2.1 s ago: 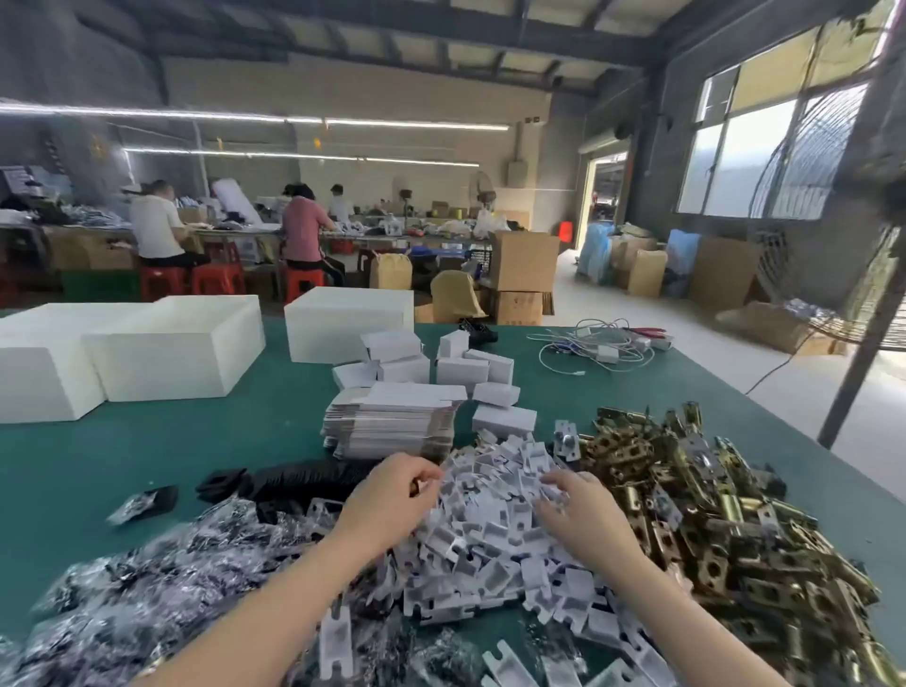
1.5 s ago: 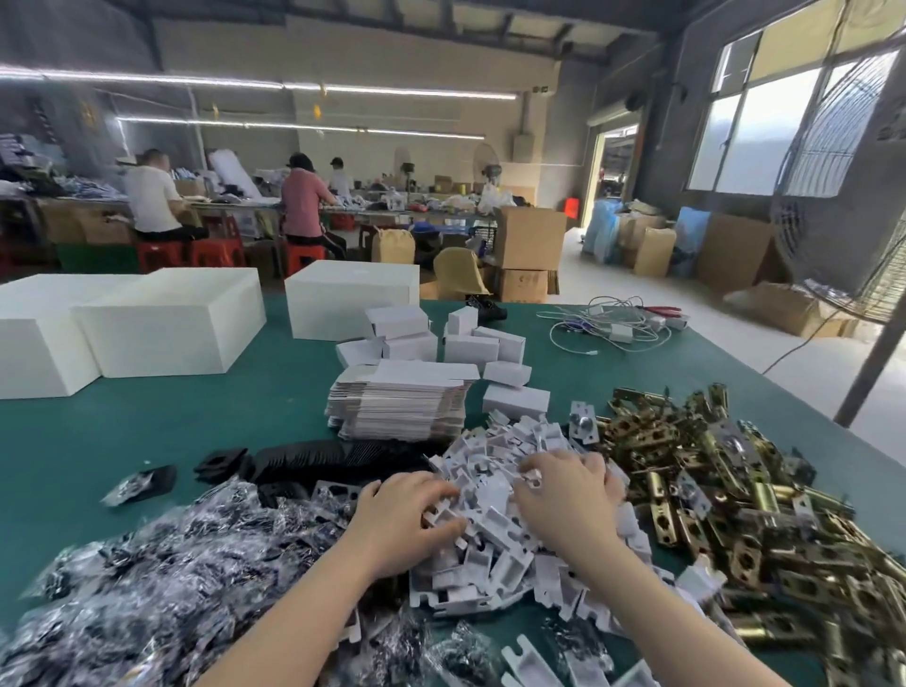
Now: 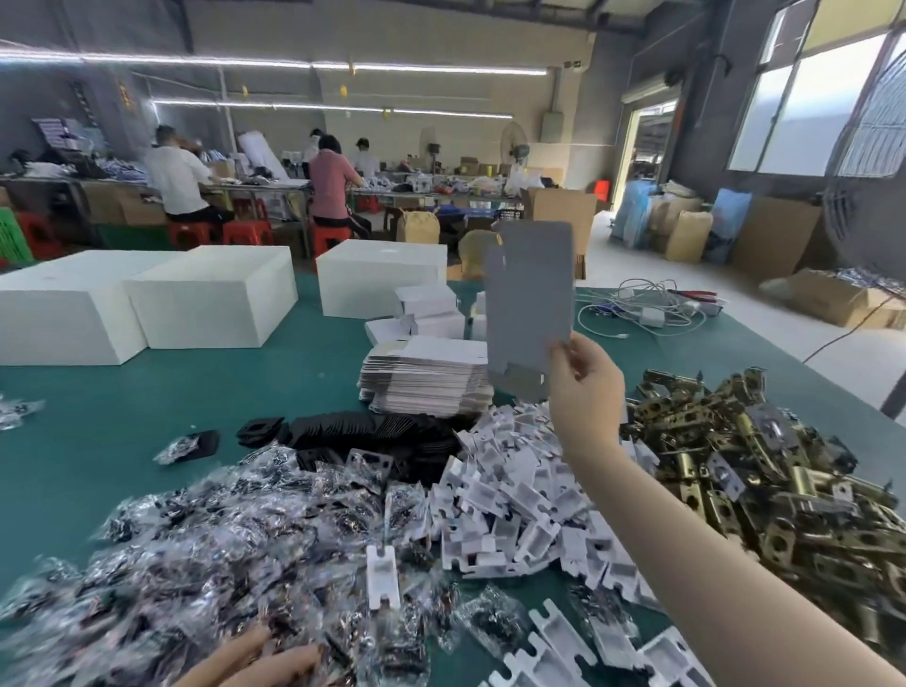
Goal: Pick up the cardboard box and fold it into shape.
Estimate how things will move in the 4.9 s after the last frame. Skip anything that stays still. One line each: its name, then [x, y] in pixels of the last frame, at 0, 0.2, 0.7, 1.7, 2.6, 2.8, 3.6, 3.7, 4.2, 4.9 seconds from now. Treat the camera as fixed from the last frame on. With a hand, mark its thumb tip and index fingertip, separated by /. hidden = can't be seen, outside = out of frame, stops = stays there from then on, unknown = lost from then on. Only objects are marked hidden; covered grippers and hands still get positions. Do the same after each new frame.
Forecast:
white cardboard box: [531, 305] [601, 334] [569, 413] [536, 450] [519, 424] [514, 422] [511, 437] [517, 436] [489, 443] [508, 458]
right hand: [557, 336]/[539, 343] [612, 366]/[595, 363] [590, 430]/[581, 427] [535, 509]/[551, 456] [542, 460]/[541, 433] [535, 465]/[529, 446] [540, 507]/[562, 430] [547, 509]/[563, 425] [500, 510]/[514, 419] [534, 432]/[525, 444]

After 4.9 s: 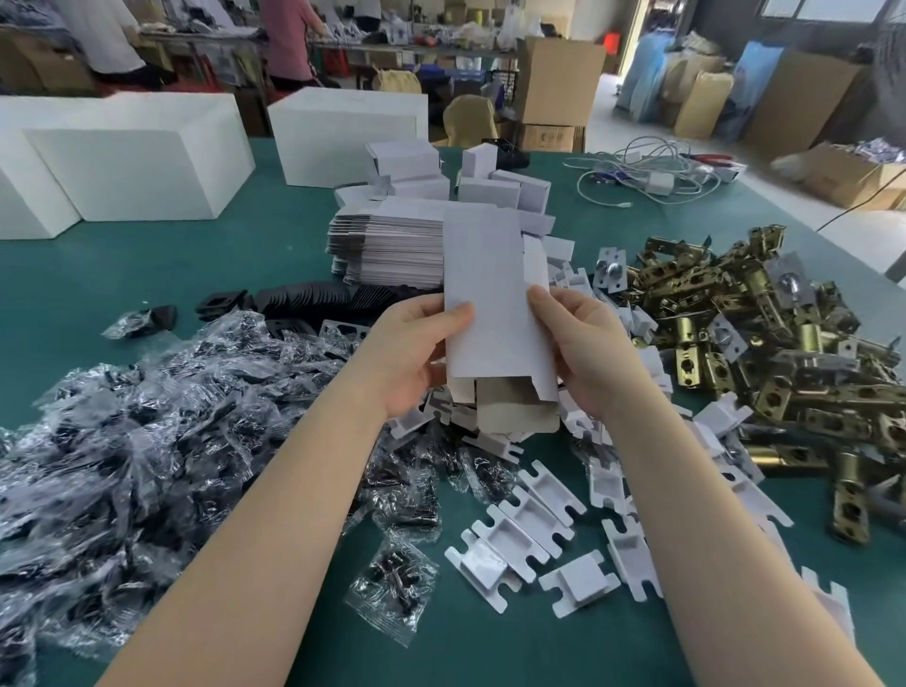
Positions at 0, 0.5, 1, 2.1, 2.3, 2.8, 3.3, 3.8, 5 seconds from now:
white cardboard box: [498, 314] [502, 311] [498, 296] [512, 247] [518, 248] [516, 272] [466, 230] [513, 289] [485, 371]
left hand: [472, 309]/[483, 302] [469, 304]/[478, 287] [470, 297]/[446, 254] [486, 280]/[455, 201] [472, 271]/[442, 181] [477, 251]/[484, 208] [456, 215]/[443, 195] [476, 243]/[465, 173] [470, 274]/[472, 256]
right hand: [527, 288]/[517, 302] [530, 282]/[524, 290] [519, 289]/[508, 294] [527, 246]/[550, 190] [535, 245]/[577, 174] [532, 254]/[543, 221] [458, 306]/[501, 198] [530, 269]/[583, 174] [511, 275]/[518, 257]

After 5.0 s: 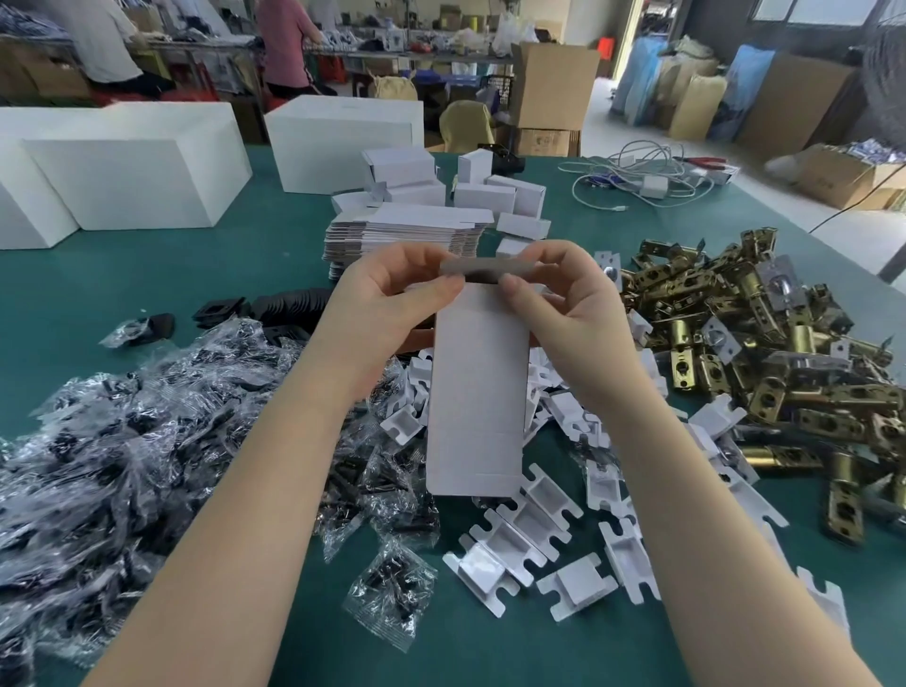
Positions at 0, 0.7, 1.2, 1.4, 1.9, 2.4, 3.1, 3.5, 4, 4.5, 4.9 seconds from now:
white cardboard box: [478, 375] [486, 394] [495, 379] [502, 358] [489, 345] [483, 342] [480, 352] [482, 354] [493, 360] [498, 378] [481, 368]
left hand: [463, 280]/[465, 263] [483, 292]/[480, 285] [485, 288]/[481, 245] [495, 293]/[489, 214] [491, 302]/[485, 228] [468, 243]/[469, 214] [460, 261]/[469, 252] [462, 265]/[469, 256] [471, 264]/[480, 255] [487, 287]/[484, 271] [466, 272]/[460, 250]
right hand: [504, 281]/[510, 263] [496, 286]/[496, 285] [507, 266]/[507, 261] [520, 247]/[520, 240] [510, 265]/[517, 252] [508, 253]/[515, 245] [500, 275]/[503, 262] [502, 277]/[505, 263] [493, 290]/[504, 263] [520, 269]/[524, 264] [505, 274]/[518, 255]

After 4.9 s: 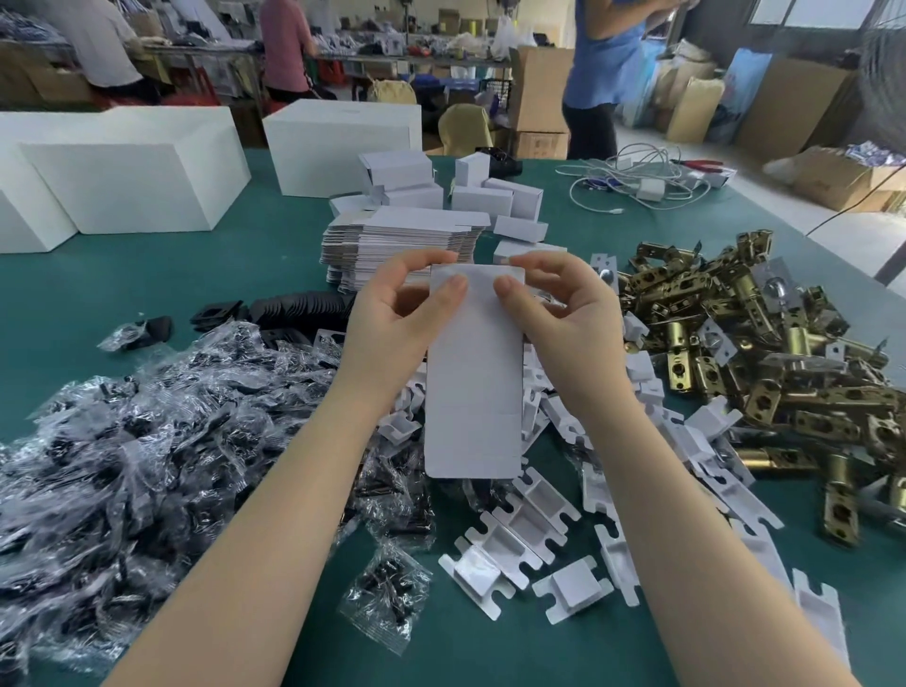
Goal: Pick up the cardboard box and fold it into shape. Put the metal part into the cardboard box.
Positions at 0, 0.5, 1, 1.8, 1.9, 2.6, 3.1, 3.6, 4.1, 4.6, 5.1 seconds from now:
white cardboard box: [476, 371] [492, 387] [473, 274] [474, 291] [481, 274] [523, 319] [523, 319] [521, 314] [518, 318] [514, 323] [515, 311]
brass metal latch: [678, 360] [678, 360] [678, 360] [678, 360] [678, 360] [678, 360] [668, 340] [678, 299] [536, 216] [506, 271] hidden
left hand: [461, 274]/[455, 253] [463, 274]/[473, 270] [417, 265]/[447, 279] [466, 331]/[450, 291] [476, 324]/[458, 284] [510, 359]/[497, 312] [508, 361]/[498, 316] [502, 359]/[484, 301] stops
right hand: [500, 276]/[512, 258] [508, 271]/[499, 266] [483, 317]/[486, 281] [633, 296]/[632, 278] [670, 336]/[676, 338] [681, 368]/[706, 363] [670, 334]/[708, 348] [694, 274]/[695, 261] [558, 189]/[533, 140] [510, 282]/[490, 267] [624, 223]/[634, 251]

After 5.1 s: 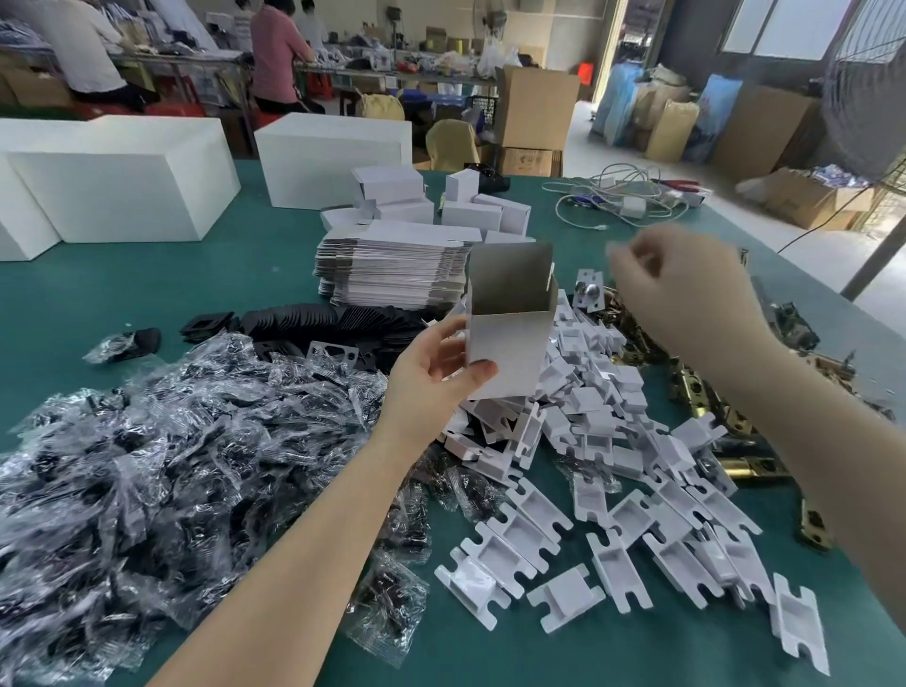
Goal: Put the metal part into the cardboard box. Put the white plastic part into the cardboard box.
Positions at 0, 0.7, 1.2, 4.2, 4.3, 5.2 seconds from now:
right hand: [612, 244]/[621, 270] [600, 421]/[584, 377] [610, 439]/[581, 420] [376, 246]/[372, 195] [498, 257]/[546, 214] [495, 355]/[509, 334]

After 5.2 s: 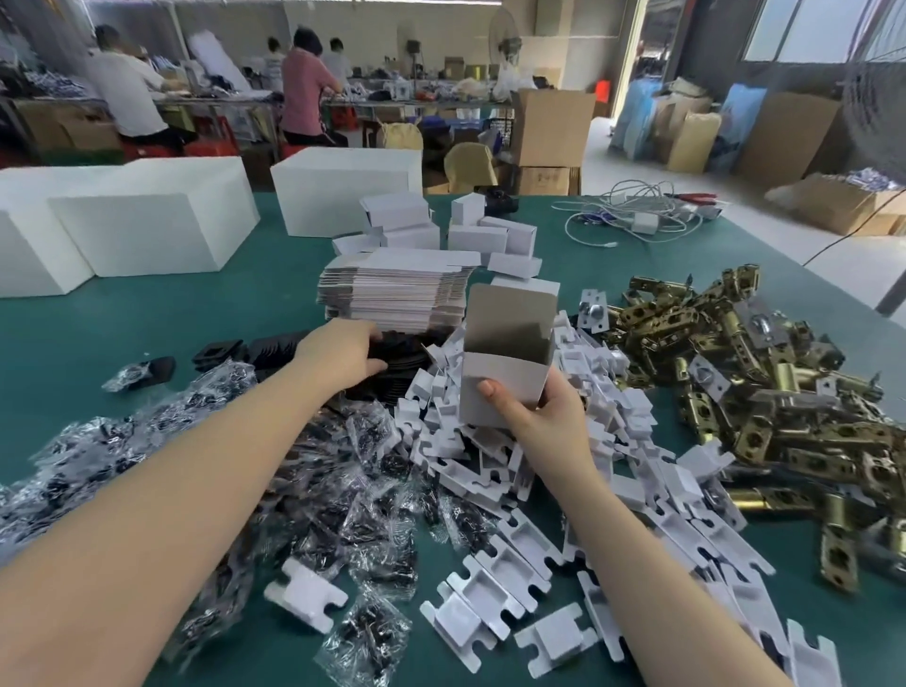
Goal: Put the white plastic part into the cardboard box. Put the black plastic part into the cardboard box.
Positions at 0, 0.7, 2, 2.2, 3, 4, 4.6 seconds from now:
black plastic plate: [413, 357] [423, 357] [384, 298] [374, 292] [342, 296] [513, 337] [505, 320]
left hand: [385, 362]/[377, 338] [417, 380]/[421, 381] [374, 268]/[397, 267] [379, 280]/[389, 268] [352, 292]/[357, 293] [519, 327]/[520, 325] [506, 310]/[517, 305]

